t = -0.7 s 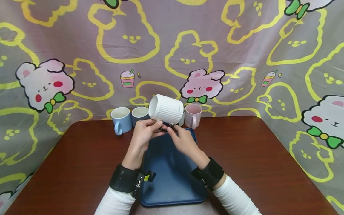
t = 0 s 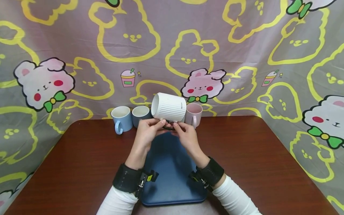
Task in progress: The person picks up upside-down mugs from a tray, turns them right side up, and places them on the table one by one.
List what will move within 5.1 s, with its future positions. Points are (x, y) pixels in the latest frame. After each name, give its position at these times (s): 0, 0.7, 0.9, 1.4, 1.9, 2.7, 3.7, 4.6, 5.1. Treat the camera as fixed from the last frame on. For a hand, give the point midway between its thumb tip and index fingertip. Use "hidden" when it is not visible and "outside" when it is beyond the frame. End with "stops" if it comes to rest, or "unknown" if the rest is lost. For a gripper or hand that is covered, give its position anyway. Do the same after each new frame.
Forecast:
white ribbed mug with black handle: (169, 108) (170, 108) (171, 108) (171, 107) (172, 107) (173, 107) (197, 98) (210, 97) (213, 100)
left hand: (159, 120) (160, 120) (161, 121) (162, 121) (164, 121) (166, 121) (168, 129) (160, 137) (151, 140)
right hand: (166, 122) (168, 121) (169, 121) (172, 121) (176, 120) (178, 119) (195, 110) (206, 108) (207, 109)

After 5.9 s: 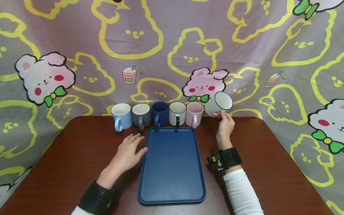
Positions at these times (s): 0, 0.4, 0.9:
white ribbed mug with black handle: (218, 105) (217, 108) (214, 112)

